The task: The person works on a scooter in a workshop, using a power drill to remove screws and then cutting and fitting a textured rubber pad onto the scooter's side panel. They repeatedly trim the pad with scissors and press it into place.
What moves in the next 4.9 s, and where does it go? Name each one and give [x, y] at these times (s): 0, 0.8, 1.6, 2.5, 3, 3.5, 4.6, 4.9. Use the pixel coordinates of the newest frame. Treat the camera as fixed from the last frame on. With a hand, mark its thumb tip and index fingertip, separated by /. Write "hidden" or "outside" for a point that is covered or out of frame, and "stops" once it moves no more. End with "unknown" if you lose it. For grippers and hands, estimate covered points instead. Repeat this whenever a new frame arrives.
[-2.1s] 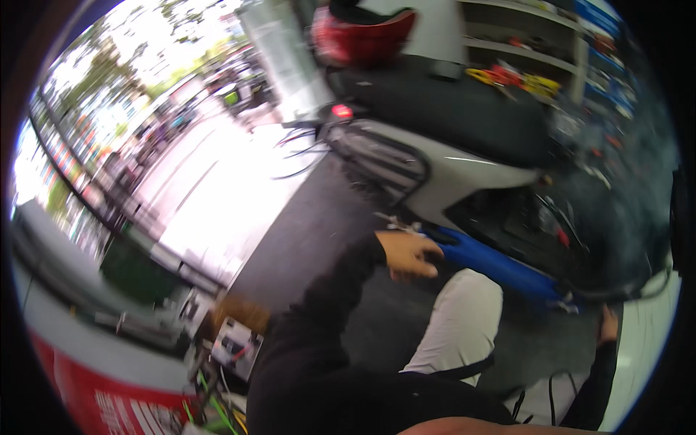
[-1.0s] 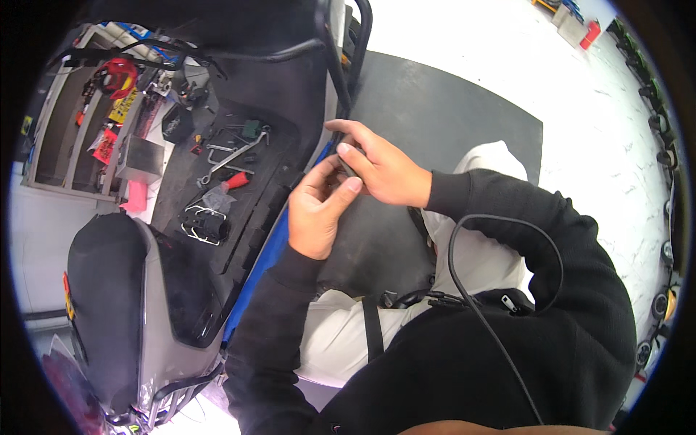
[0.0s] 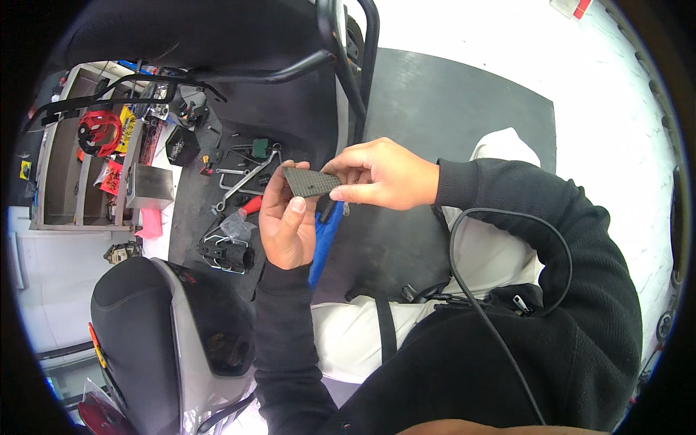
dark textured rubber pad: [310, 182] [301, 218] [310, 221] [312, 218] [313, 205] [325, 200] [332, 212] [294, 218]
left hand: [298, 201]/[290, 163] [273, 229]/[288, 210] [281, 232]/[296, 210] [288, 234]/[294, 204] [330, 217]/[312, 184] [343, 210]/[328, 189] [338, 223]/[338, 209] [286, 202]/[291, 198]
right hand: [339, 197]/[329, 176] [335, 216]/[313, 191] [345, 216]/[324, 201] [347, 210]/[327, 195] [345, 205]/[331, 192] [355, 207]/[340, 193] [363, 212]/[342, 200] [377, 215]/[352, 205]

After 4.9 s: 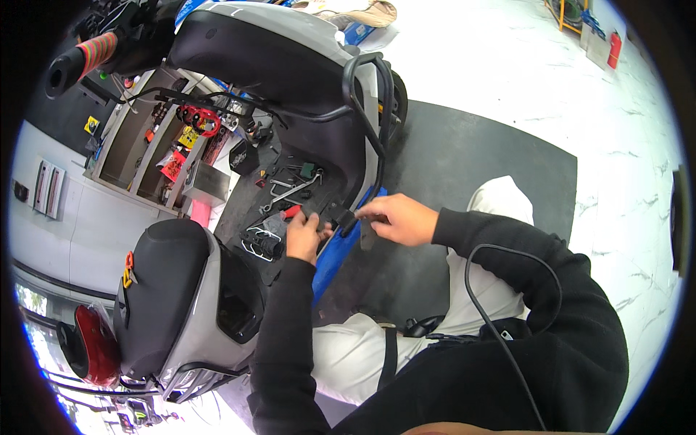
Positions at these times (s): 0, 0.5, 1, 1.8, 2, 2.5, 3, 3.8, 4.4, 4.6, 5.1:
dark textured rubber pad: [320, 223] [317, 130] [321, 111] [317, 114] [317, 117] [313, 116] [309, 122] [317, 113] stops
left hand: [316, 210]/[321, 209] [312, 134]/[315, 126] [311, 105]/[315, 111] [307, 104]/[316, 107] [307, 97]/[318, 107] [304, 101]/[313, 107] [297, 128]/[310, 118] [305, 109]/[316, 106] [309, 102]/[315, 101] stops
right hand: [377, 226]/[360, 216] [391, 248]/[374, 246] [361, 138]/[371, 135] [319, 119]/[324, 106] [319, 121]/[321, 108] [322, 122]/[321, 110] [322, 122]/[315, 107] [324, 121]/[317, 106] [319, 115]/[320, 103] [320, 102]/[322, 92] [322, 101]/[327, 99]

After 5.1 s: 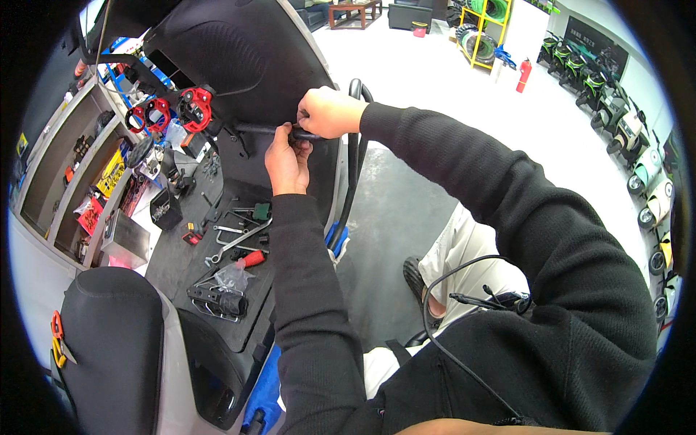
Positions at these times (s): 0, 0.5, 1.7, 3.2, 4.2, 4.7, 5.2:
left hand: [285, 125]/[293, 126] [286, 124]/[294, 128] [283, 124]/[291, 126] [290, 120]/[300, 122] [284, 197]/[288, 197] unknown
right hand: [304, 123]/[306, 123] [301, 126]/[302, 126] [306, 113]/[310, 112] [390, 256]/[396, 252] [362, 312]/[362, 308] [306, 322]/[310, 316] [277, 283]/[263, 271]

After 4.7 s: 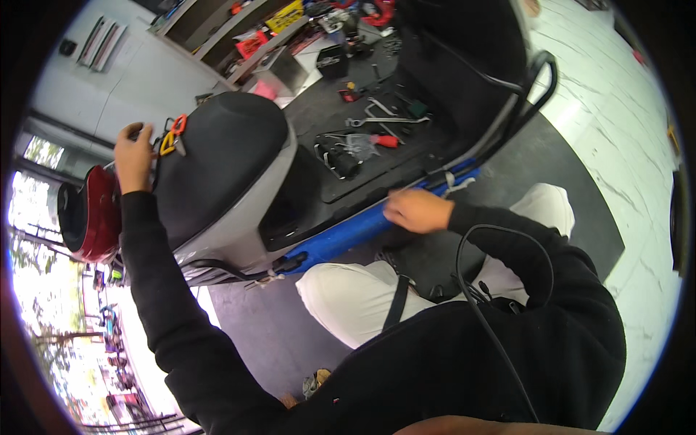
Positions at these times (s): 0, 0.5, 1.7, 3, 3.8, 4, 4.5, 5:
orange and yellow scissors: [175, 137] [175, 136] [471, 190] [458, 194] [454, 199] [454, 201] [454, 203] [463, 192]
dark textured rubber pad: hidden hidden [443, 229] [437, 166] [431, 167] [432, 167] [432, 168] [417, 154]
left hand: [147, 124]/[143, 124] [175, 137]/[174, 163] [445, 209]/[448, 220] [439, 155]/[432, 155] [440, 164]/[434, 163] [441, 165]/[434, 163] [440, 168]/[435, 164] [416, 155]/[415, 139]
right hand: [391, 216]/[398, 214] [394, 172]/[390, 156] [481, 197]/[467, 175] [454, 198]/[446, 196] [452, 203]/[443, 202] [448, 205]/[442, 207] [447, 208]/[446, 208] [458, 195]/[453, 193]

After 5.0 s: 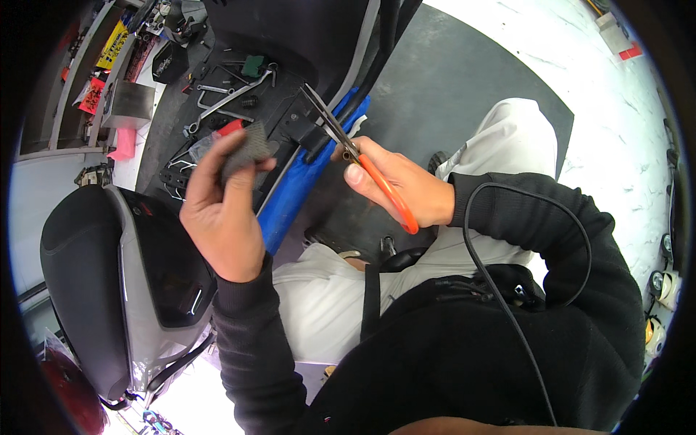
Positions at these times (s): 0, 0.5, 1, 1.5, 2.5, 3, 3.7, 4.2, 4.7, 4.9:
orange and yellow scissors: [355, 154] [349, 175] [351, 176] [353, 174] stops
dark textured rubber pad: [248, 149] [291, 138] [299, 141] [304, 140] stops
left hand: [247, 154]/[236, 127] [284, 158]/[262, 126] [290, 154]/[275, 125] [299, 155]/[283, 127] [302, 155]/[288, 123] [304, 149]/[289, 121] [304, 149]/[289, 120] [305, 149]/[291, 122] [304, 149]/[290, 124] [295, 143]/[289, 125]
right hand: [346, 172]/[340, 161] [344, 199]/[330, 187] [344, 202]/[333, 185] [344, 201]/[341, 184] [348, 199]/[349, 188] [349, 196]/[352, 188] stops

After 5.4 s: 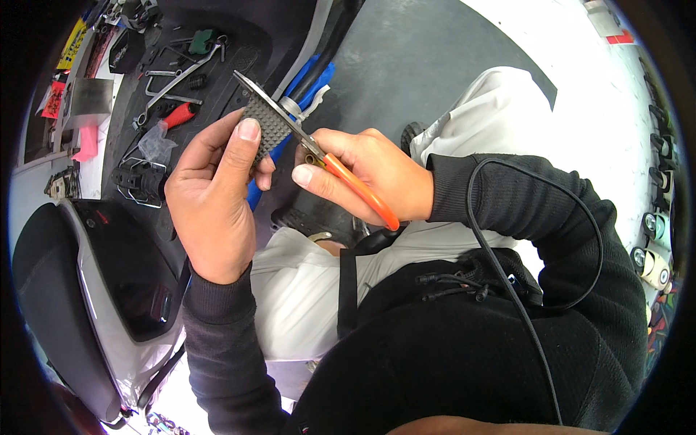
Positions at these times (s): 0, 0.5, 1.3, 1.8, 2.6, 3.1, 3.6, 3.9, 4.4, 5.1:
orange and yellow scissors: [321, 156] [325, 150] [321, 114] [320, 127] [361, 200] [359, 198] [371, 150] [367, 167] stops
dark textured rubber pad: [266, 126] [271, 122] [245, 123] [223, 132] [176, 119] [201, 129] [186, 127] [177, 126] [145, 136] [164, 102]
dark textured rubber pad: hidden hidden hidden hidden [230, 137] [230, 137] [230, 137] [222, 140] [225, 69] [221, 82]
left hand: [249, 125]/[251, 114] [255, 122]/[257, 110] [225, 125]/[228, 111] [212, 126]/[212, 111] [187, 123]/[171, 115] [212, 134]/[193, 120] [199, 144]/[182, 132] [179, 135]/[183, 127] [148, 143]/[155, 129] [188, 117]/[189, 98]
right hand: [302, 180]/[314, 174] [305, 171]/[325, 171] [302, 139]/[322, 146] [301, 151]/[318, 148] [372, 205]/[380, 193] [369, 199]/[375, 184] [356, 169]/[358, 165] [235, 154]/[218, 143] [210, 92]/[204, 76] [225, 77]/[220, 52]

